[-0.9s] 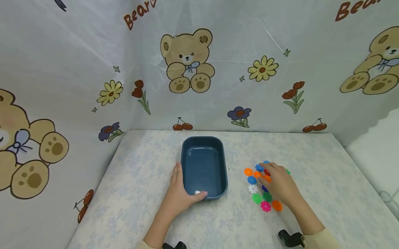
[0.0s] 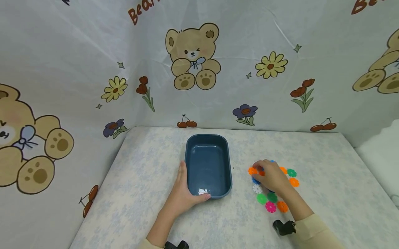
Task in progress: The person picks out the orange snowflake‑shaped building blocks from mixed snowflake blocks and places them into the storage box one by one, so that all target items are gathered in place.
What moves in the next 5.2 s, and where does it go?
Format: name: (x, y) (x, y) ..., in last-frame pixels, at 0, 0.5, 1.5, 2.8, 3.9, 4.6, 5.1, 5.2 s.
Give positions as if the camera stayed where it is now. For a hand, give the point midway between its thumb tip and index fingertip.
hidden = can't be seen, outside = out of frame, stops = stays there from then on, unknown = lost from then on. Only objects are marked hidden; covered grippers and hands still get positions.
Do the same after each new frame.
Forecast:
orange snowflake block: (252, 171) (251, 171) (247, 165) (206, 148) (198, 149) stops
right hand: (256, 173) (253, 173) (249, 167) (208, 150) (200, 151) (202, 151) (240, 150) (254, 151)

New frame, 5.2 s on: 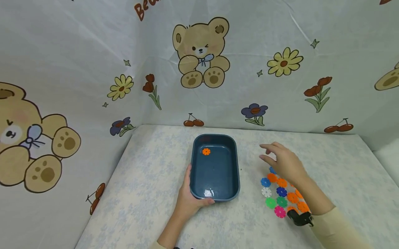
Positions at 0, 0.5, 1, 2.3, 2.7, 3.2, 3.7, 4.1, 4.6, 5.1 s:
orange snowflake block: (293, 174) (293, 174) (293, 173) (299, 177) (281, 166) (238, 154) (209, 160) (204, 160) stops
right hand: (264, 153) (299, 171) (297, 176) (298, 178) (282, 169) (239, 157) (210, 165) (206, 165) (205, 164) (203, 158)

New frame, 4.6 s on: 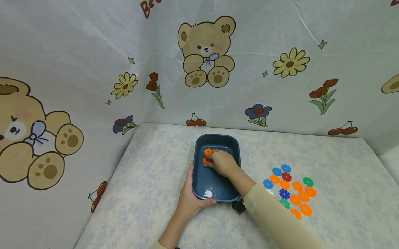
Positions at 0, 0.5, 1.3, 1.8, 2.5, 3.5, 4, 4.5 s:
orange snowflake block: (275, 179) (275, 179) (275, 179) (275, 179) (277, 180) (258, 162) (224, 158) (208, 166)
right hand: (207, 164) (206, 158) (267, 165) (276, 179) (277, 182) (260, 165) (225, 160) (208, 168)

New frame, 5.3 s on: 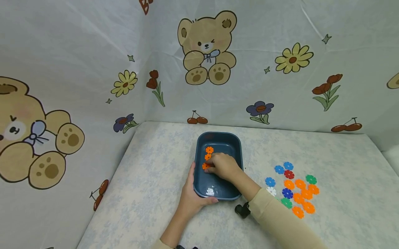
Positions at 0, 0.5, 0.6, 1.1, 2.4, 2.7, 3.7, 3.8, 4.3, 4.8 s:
orange snowflake block: (289, 184) (289, 184) (289, 184) (289, 184) (290, 183) (291, 183) (260, 163) (252, 161) (215, 168) (206, 175)
right hand: (208, 169) (208, 167) (209, 166) (214, 160) (292, 187) (292, 187) (261, 166) (253, 164) (215, 171) (206, 176)

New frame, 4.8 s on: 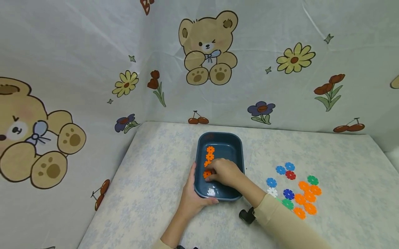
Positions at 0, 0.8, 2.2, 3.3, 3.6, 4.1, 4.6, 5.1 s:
orange snowflake block: (304, 186) (304, 186) (304, 186) (304, 186) (305, 186) (273, 168) (221, 170) (209, 180)
right hand: (207, 176) (207, 172) (315, 193) (308, 188) (307, 188) (276, 169) (223, 172) (210, 183)

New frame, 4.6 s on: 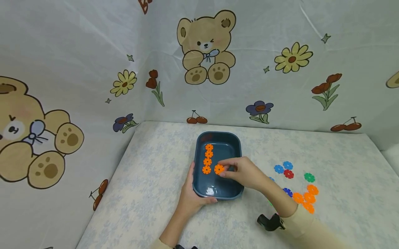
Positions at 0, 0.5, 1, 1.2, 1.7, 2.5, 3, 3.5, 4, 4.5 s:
orange snowflake block: (219, 169) (207, 179) stops
orange snowflake block: (312, 190) (312, 190) (312, 190) (312, 190) (312, 190) (312, 190) (317, 191) (320, 192) (306, 178) (259, 156)
right hand: (222, 171) (209, 182) (210, 185) (209, 184) (229, 170) (314, 192) (317, 195) (318, 194) (306, 181) (260, 158)

